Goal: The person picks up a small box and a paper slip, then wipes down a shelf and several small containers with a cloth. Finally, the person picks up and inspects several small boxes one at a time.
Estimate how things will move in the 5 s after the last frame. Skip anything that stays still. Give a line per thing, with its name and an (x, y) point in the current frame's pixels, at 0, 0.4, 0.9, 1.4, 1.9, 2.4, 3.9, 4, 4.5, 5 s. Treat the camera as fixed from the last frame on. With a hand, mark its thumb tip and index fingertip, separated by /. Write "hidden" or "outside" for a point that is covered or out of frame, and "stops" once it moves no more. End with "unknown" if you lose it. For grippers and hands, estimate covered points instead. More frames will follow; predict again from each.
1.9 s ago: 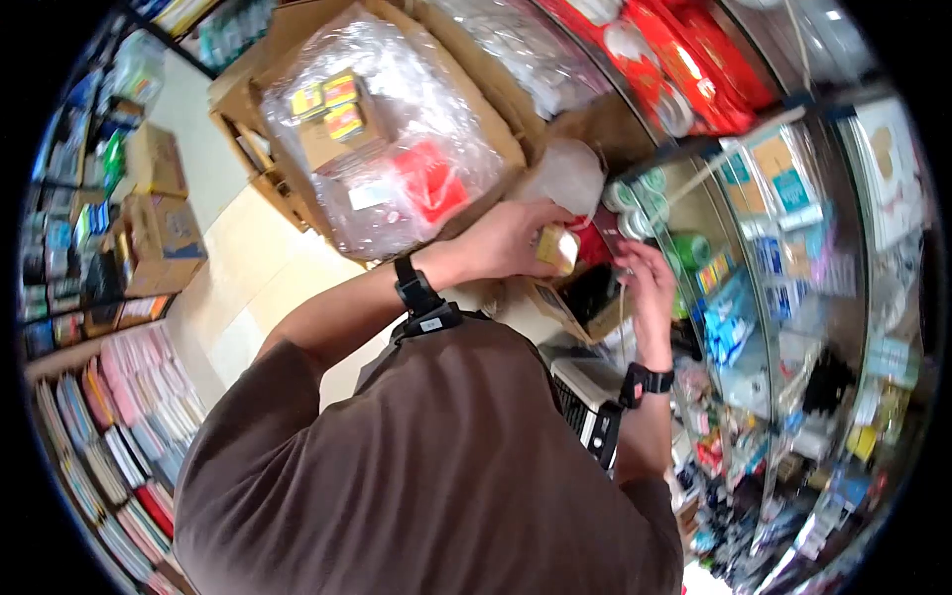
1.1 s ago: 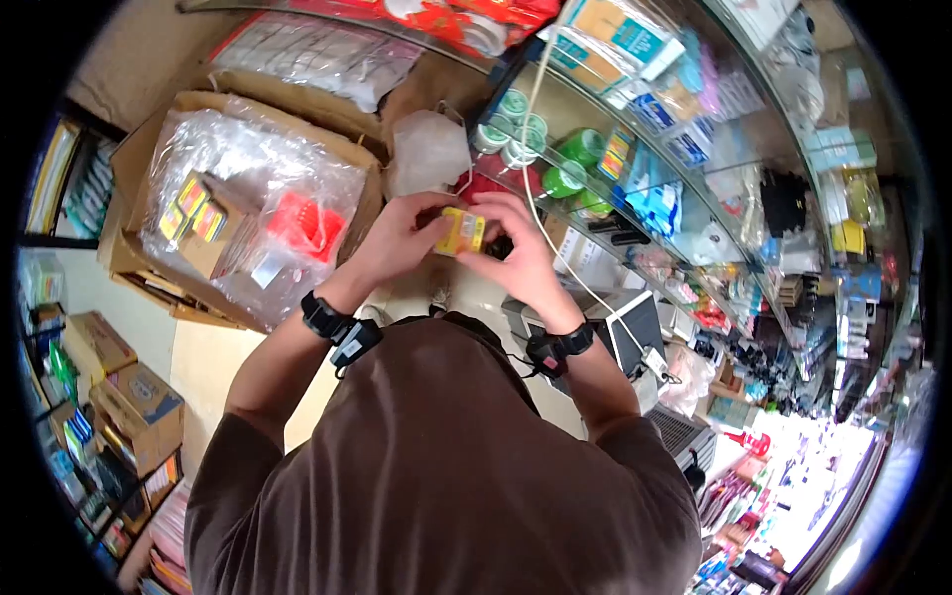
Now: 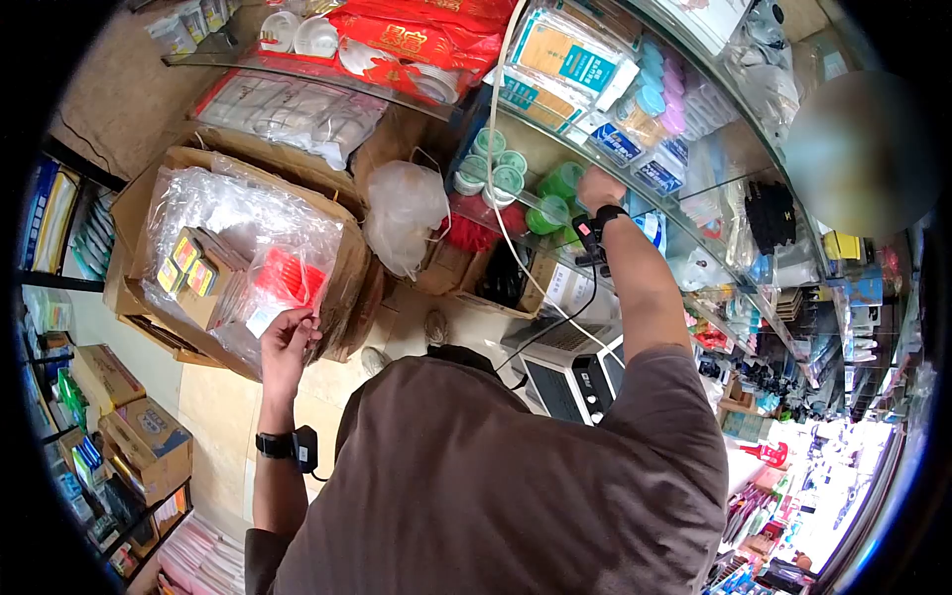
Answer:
small yellow-labeled box: (202, 277) (202, 277) (202, 277) (202, 277) (197, 291) (254, 342) (575, 210) (581, 197) hidden hidden
left hand: (306, 321)/(312, 314) (305, 325)/(312, 319) (248, 321)/(249, 319) (218, 281)/(185, 278) (209, 296)/(182, 291) (273, 357)/(244, 321) (325, 324)/(309, 288) (330, 322)/(312, 286) (331, 330)/(310, 296) (332, 331)/(312, 297)
right hand: (583, 173)/(596, 167) (588, 179)/(590, 179) (582, 178)/(594, 163) (536, 243)/(538, 241) (490, 282)/(491, 280) (305, 323)/(305, 312) (578, 213)/(593, 209) (584, 199)/(599, 194) (583, 187)/(603, 181) (579, 188)/(599, 186)

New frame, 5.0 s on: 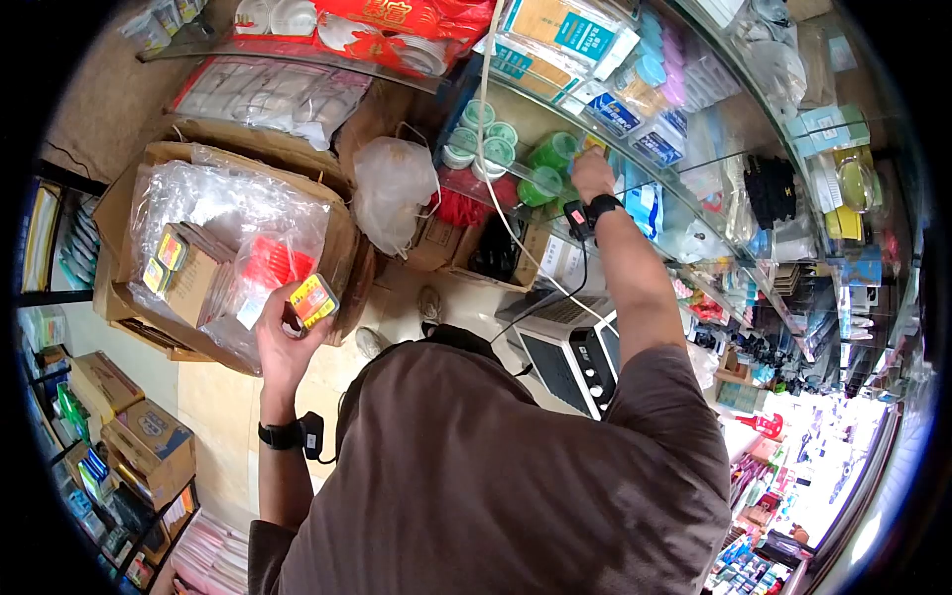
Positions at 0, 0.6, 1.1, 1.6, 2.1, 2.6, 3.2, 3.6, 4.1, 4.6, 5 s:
small yellow-labeled box: (312, 300) (313, 304) (309, 309) (318, 300) (419, 270) (450, 273) (530, 200) (581, 162) (582, 169) hidden hidden
left hand: (324, 320)/(300, 286) (325, 324)/(299, 288) (323, 329)/(296, 294) (328, 320)/(307, 282) (418, 294)/(415, 240) (447, 298)/(447, 244) (435, 264)/(429, 211) (347, 299)/(340, 278) (326, 318)/(320, 302) (321, 317)/(314, 302) (314, 324)/(308, 311)
right hand: (573, 159)/(594, 157) (566, 164)/(582, 162) (570, 171)/(583, 155) (573, 167)/(580, 166) (444, 264)/(442, 251) (464, 281)/(470, 254) (514, 227)/(532, 189) (579, 171)/(586, 145) (583, 164)/(587, 145) (557, 162)/(579, 144) (561, 146)/(583, 126)

